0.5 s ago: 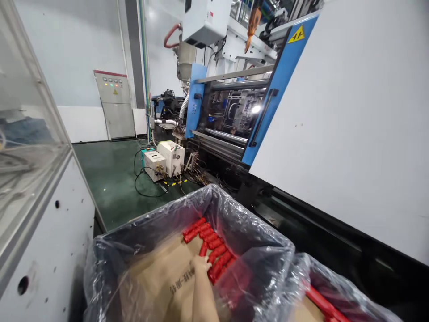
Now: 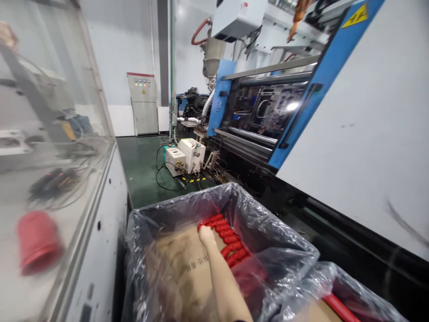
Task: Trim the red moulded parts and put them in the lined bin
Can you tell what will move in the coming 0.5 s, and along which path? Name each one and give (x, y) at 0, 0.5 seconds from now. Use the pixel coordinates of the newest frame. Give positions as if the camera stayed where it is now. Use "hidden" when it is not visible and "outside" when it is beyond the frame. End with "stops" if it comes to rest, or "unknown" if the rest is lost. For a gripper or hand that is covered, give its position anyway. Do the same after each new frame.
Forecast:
red moulded plastic part: (198, 236) (169, 230)

